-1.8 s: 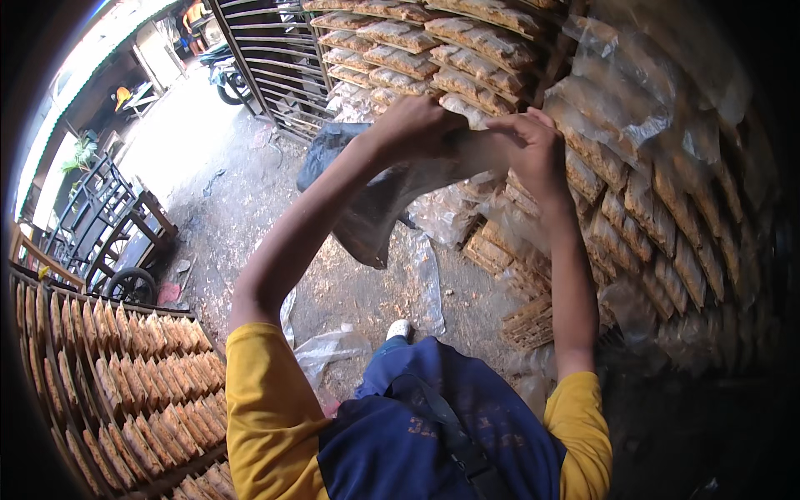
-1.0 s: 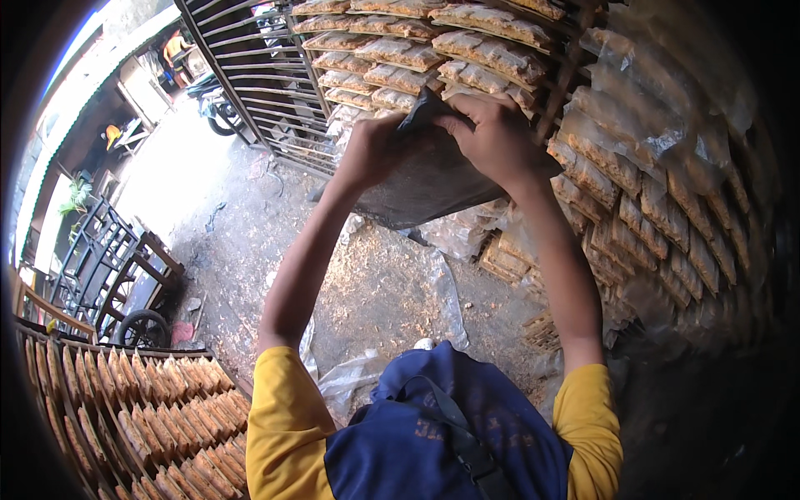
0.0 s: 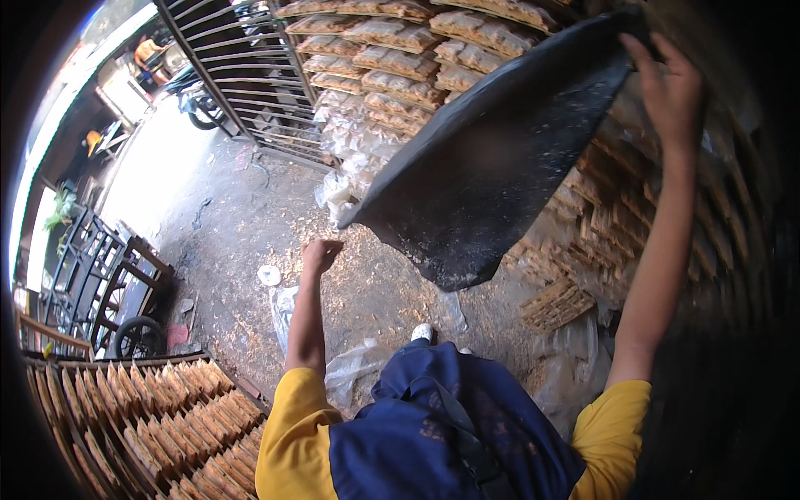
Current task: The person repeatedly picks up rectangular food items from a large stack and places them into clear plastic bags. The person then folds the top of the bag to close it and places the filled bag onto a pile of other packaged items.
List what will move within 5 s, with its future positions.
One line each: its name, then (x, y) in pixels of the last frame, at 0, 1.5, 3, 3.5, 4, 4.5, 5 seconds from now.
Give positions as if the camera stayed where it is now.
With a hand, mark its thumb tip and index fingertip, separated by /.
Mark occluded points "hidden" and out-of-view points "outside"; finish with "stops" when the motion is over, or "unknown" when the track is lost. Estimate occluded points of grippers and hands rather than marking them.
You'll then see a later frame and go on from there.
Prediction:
black plastic sheet: (488, 156) (566, 438) (578, 435) stops
left hand: (343, 247)/(342, 244) (470, 342)/(465, 333) (535, 265)/(531, 267) (611, 266)/(604, 268) (623, 274)/(614, 271) (610, 281)/(605, 276) (603, 306)/(603, 300)
right hand: (629, 41)/(638, 35) (606, 439)/(610, 439) (568, 335)/(563, 335) (644, 326)/(643, 330) (651, 301)/(648, 305) (659, 304)/(655, 301) (654, 334)/(652, 329)

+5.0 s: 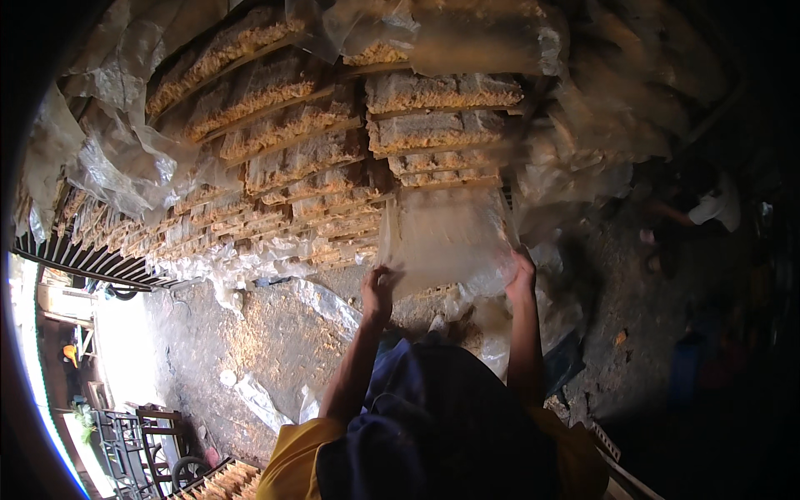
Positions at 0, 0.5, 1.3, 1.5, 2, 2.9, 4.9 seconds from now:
clear plastic sheet: (446, 237) (426, 285) (314, 389) (279, 392) (259, 418) (132, 397) (108, 394)
left hand: (397, 276)/(392, 270) (345, 330)/(361, 323) (260, 348)/(274, 348) (232, 364)/(215, 352) (250, 378)/(248, 370) (94, 353)/(90, 348) unknown
right hand: (513, 251)/(509, 246) (526, 327)/(529, 318) (385, 353)/(387, 346) (332, 352)/(331, 349) (280, 375)/(284, 370) (142, 350)/(144, 343) (214, 347)/(216, 324)

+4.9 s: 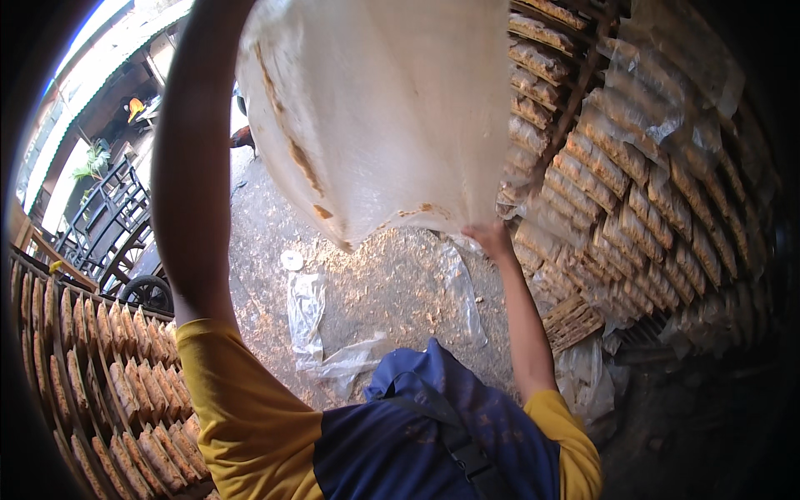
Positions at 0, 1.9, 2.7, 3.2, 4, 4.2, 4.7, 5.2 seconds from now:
clear plastic sheet: (381, 119) (427, 193) (435, 185) (444, 227) (469, 191) (463, 193) (471, 187) (479, 175)
left hand: outside (533, 242)/(545, 222) (521, 224)/(523, 194) (493, 221)/(493, 201) (464, 222)/(459, 215) (478, 213)/(470, 212) (461, 224)/(455, 222) (444, 243)/(442, 239)
right hand: (461, 236)/(471, 221) (508, 235)/(558, 189) (529, 232)/(550, 195) (515, 213)/(523, 204) (504, 175)/(512, 173) (494, 181)/(501, 180) (512, 163)/(521, 163) (540, 146)/(550, 142)

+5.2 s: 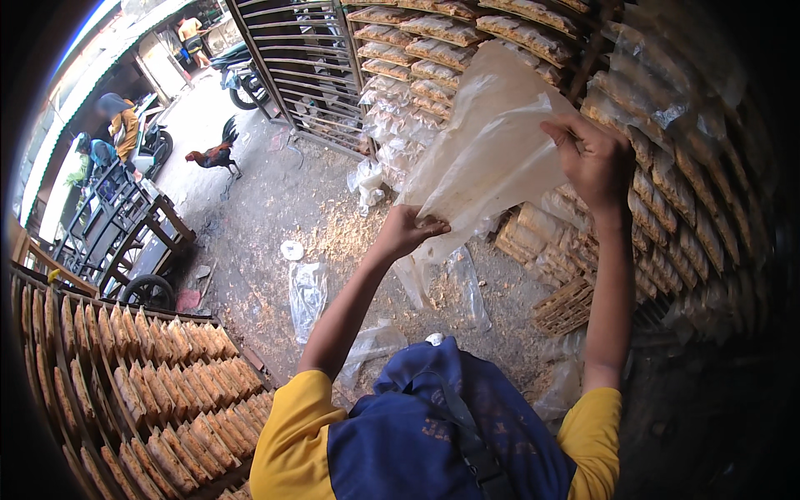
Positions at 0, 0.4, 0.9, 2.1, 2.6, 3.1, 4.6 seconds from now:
clear plastic sheet: (481, 156) (506, 147) (533, 146) (572, 148) (568, 194) (506, 245) (468, 204)
left hand: (445, 228)/(443, 224) (420, 236)/(417, 233) (397, 243)/(401, 236) (410, 215)/(407, 213) (408, 196)/(407, 186) (459, 184)/(452, 175) (422, 152)/(417, 137)
right hand: (547, 124)/(556, 121) (585, 112)/(590, 109) (618, 104)/(625, 97) (692, 109)/(699, 104) (713, 171)/(721, 170) (474, 180)/(472, 163) (526, 144)/(533, 144)

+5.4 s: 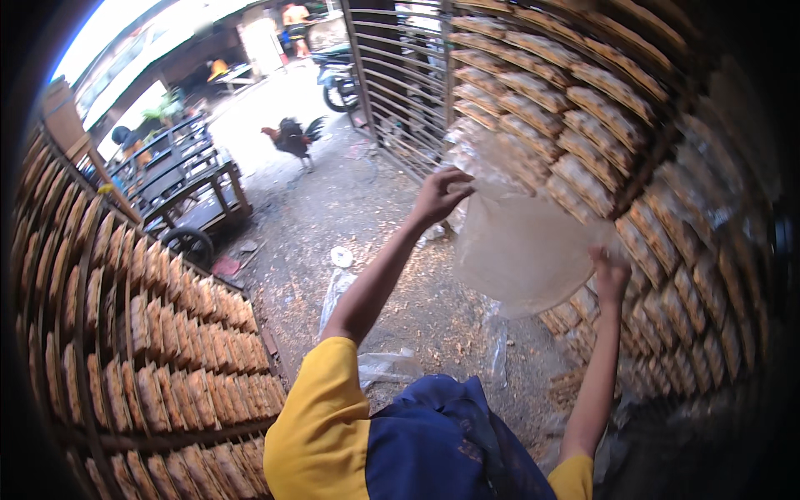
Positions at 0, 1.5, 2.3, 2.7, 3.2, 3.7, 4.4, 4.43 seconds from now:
clear plastic sheet: (525, 250) (561, 487) (598, 491) (606, 468) (582, 466) stops
clear plastic sheet: hidden hidden (709, 210) (709, 210) (709, 210) (709, 210) (696, 199) (696, 200)
left hand: (475, 196)/(474, 188) (438, 364)/(440, 360) (479, 374)/(474, 367) (459, 382)/(454, 377) (493, 344)/(493, 336) (636, 194)/(643, 172) (638, 169)/(648, 166) (637, 169)/(648, 166)
right hand: (596, 247)/(596, 248) outside outside outside (571, 444)/(572, 442) (689, 283)/(705, 276) (711, 267)/(714, 260) (711, 267)/(714, 260)

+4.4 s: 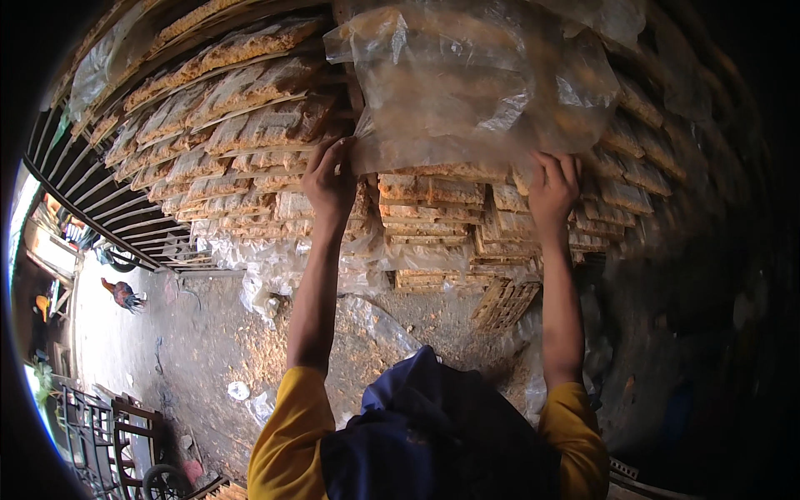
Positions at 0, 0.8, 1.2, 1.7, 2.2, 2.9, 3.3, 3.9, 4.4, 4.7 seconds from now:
clear plastic sheet: (444, 135) (440, 243) (479, 403) (427, 459) (316, 452) (284, 471) (273, 456) (277, 472) (313, 488) (299, 482)
left hand: (343, 150)/(351, 137) (326, 293)/(308, 303) (321, 426)/(305, 427) (337, 440)/(321, 423) (295, 397)/(291, 387) (268, 425)/(271, 418) (209, 409)/(210, 400) (265, 422)/(217, 405) (346, 410)/(343, 399) (345, 410)/(330, 393)
right hand: (537, 163)/(536, 153) (560, 302)/(557, 297) (559, 423)/(564, 412) (494, 414)/(496, 412) (416, 394)/(420, 373) (322, 413)/(323, 402) (363, 397)/(365, 387) (319, 417)/(322, 407) (375, 411)/(381, 389) (354, 387)/(367, 381)

